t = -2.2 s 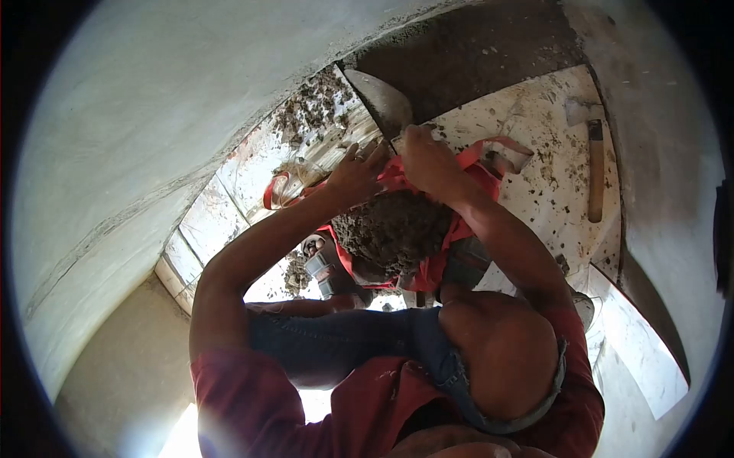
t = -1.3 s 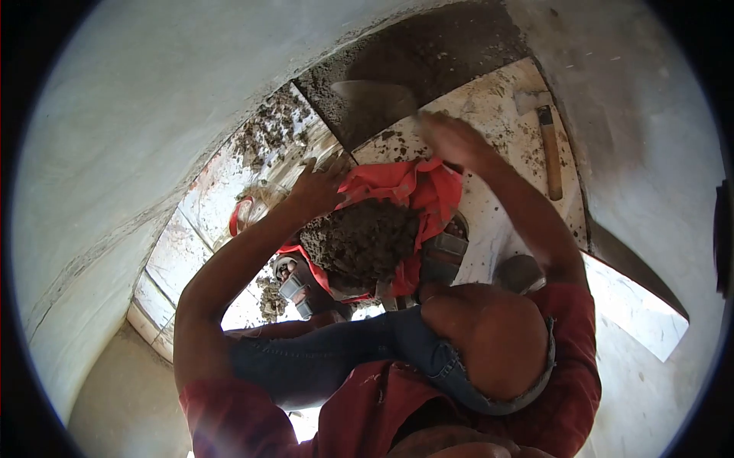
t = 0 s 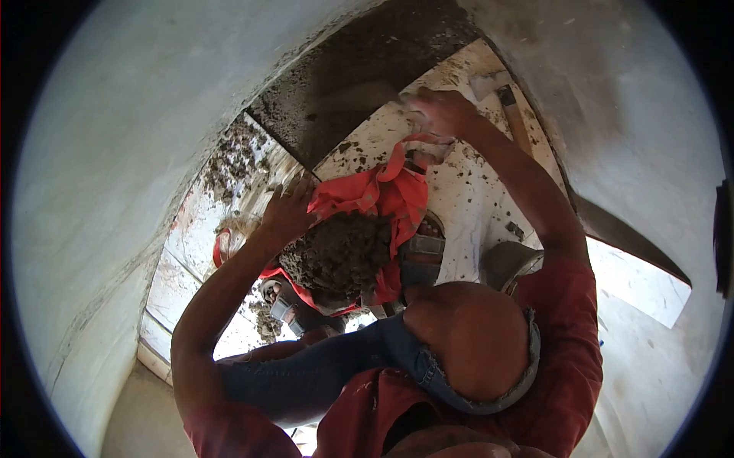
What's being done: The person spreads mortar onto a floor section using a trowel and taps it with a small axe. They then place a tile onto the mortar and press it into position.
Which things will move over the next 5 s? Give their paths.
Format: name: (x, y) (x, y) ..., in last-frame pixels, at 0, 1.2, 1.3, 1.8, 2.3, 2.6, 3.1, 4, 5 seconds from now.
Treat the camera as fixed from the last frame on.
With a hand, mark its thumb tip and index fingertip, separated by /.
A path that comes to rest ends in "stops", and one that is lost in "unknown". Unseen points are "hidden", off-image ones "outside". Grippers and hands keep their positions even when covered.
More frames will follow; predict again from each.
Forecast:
steel trowel with wooden handle: (373, 96) (430, 41) (435, 41) (435, 26) (395, 51) (318, 121) (313, 120) (298, 112) (297, 135)
right hand: (417, 110)/(411, 94) (474, 71)/(471, 53) (476, 69)/(474, 53) (459, 69)/(462, 50) (436, 78)/(434, 65) (377, 132)/(372, 115) (360, 135)/(360, 120) (323, 140)/(330, 127) (323, 167)/(331, 153)

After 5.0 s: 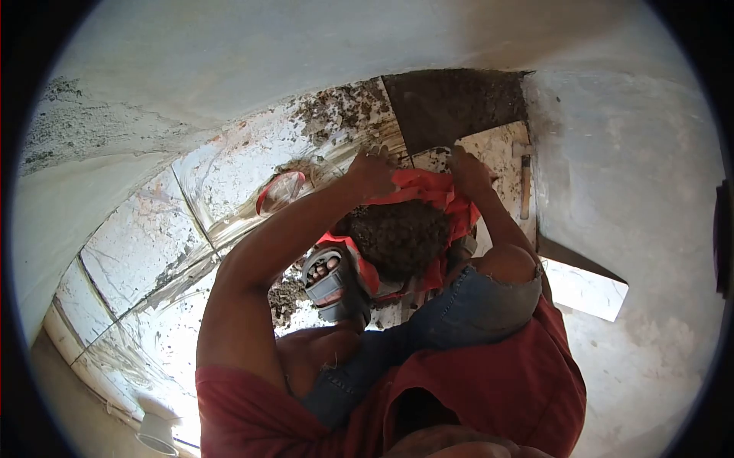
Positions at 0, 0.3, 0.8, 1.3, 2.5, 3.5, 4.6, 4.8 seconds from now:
steel trowel with wooden handle: (436, 124) (425, 120) (467, 113) (449, 116) (438, 106) (479, 108) (515, 106) (492, 101)
left hand: (395, 184)/(392, 156) (394, 186)/(392, 157) (393, 183)/(392, 151) (392, 182)/(389, 152) (391, 181)/(390, 150) (448, 171)/(455, 136) unknown
right hand: (450, 157)/(457, 150) (441, 156)/(449, 149) (473, 137)/(481, 130) (459, 149)/(464, 139) (450, 136)/(457, 131) (494, 138)/(498, 135) (523, 121)/(514, 128) (489, 120)/(486, 115)

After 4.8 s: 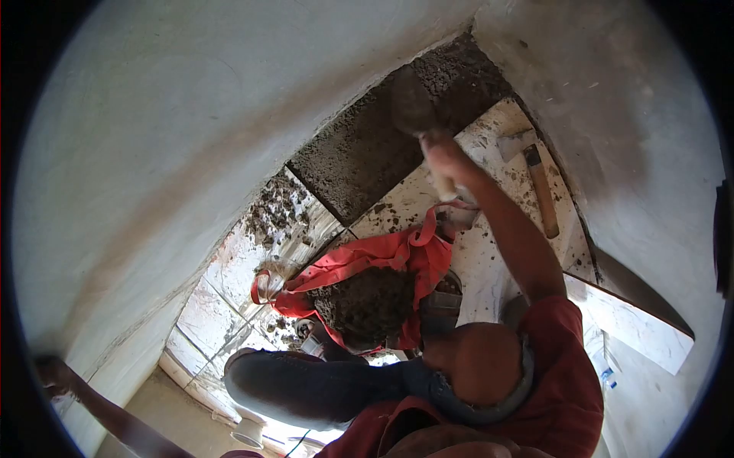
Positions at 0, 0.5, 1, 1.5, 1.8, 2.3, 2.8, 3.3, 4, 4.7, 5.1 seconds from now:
steel trowel with wooden handle: (415, 112) (386, 153) (447, 126) (466, 89) (460, 102) (457, 101) (474, 75) (471, 80) (461, 98) (509, 252) (509, 252)
small axe with wooden handle: (539, 181) (539, 181) (539, 181) (539, 181) (539, 181) (539, 181) (539, 181) (539, 181) (539, 181) (538, 174) (514, 163)
right hand: (418, 144)/(419, 135) (403, 175)/(408, 172) (473, 153)/(474, 140) (493, 113)/(491, 102) (486, 122)/(485, 111) (484, 116)/(487, 105) (497, 96)/(499, 93) (507, 87)/(506, 82) (495, 82)/(498, 85) (531, 214)/(536, 199) (513, 187)/(527, 173)

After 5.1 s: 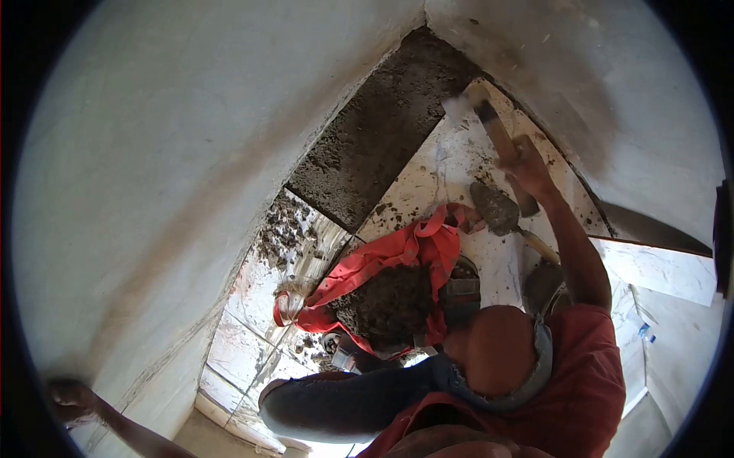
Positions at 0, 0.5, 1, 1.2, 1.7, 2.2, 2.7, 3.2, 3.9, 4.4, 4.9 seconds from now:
small axe with wooden handle: (497, 135) (428, 104) (447, 90) (456, 101) (470, 103) (485, 91) (443, 95) (437, 99) stops
right hand: (500, 158)/(510, 141) (421, 114)/(432, 101) (425, 120)/(441, 101) (446, 120)/(454, 109) (452, 119)/(458, 115) (455, 107)/(466, 101) (436, 102)/(440, 104) (388, 81)/(384, 74) (499, 129)/(489, 128) (382, 108)/(374, 100) (367, 145)/(354, 132)

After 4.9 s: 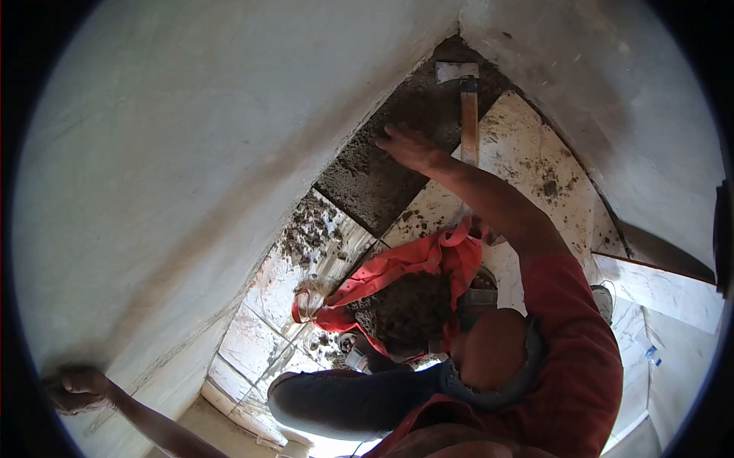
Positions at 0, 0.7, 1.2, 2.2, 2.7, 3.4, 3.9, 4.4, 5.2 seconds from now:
steel trowel with wooden handle: (521, 221) (521, 221) (521, 221) (513, 88) (493, 65) (500, 75) (477, 98) (451, 86) (394, 146)
small axe with wooden handle: (469, 114) (471, 113) (558, 163) (567, 173) (572, 177) stops
right hand: (397, 152)/(385, 138) (457, 122)/(473, 105) (554, 176)/(566, 156) (529, 131)/(534, 106) (509, 105)/(509, 87) (510, 124)/(517, 107) (467, 140)/(482, 126) (473, 100)/(460, 110) (437, 154)/(444, 153)

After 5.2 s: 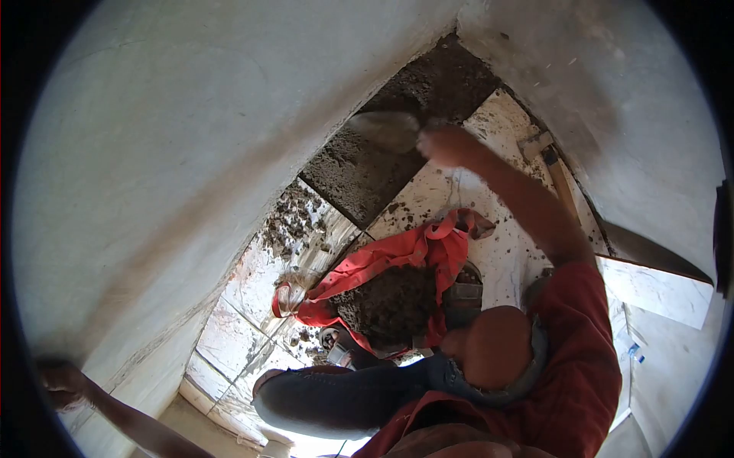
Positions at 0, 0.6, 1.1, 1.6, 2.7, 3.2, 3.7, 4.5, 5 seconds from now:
steel trowel with wooden handle: (390, 132) (489, 94) (468, 76) (475, 73) (475, 108) (449, 107) (420, 108) (448, 188) (407, 299)
right hand: (427, 147)/(434, 146) (494, 121)/(497, 127) (473, 103)/(483, 97) (488, 104)/(489, 93) (459, 133)/(466, 133) unknown

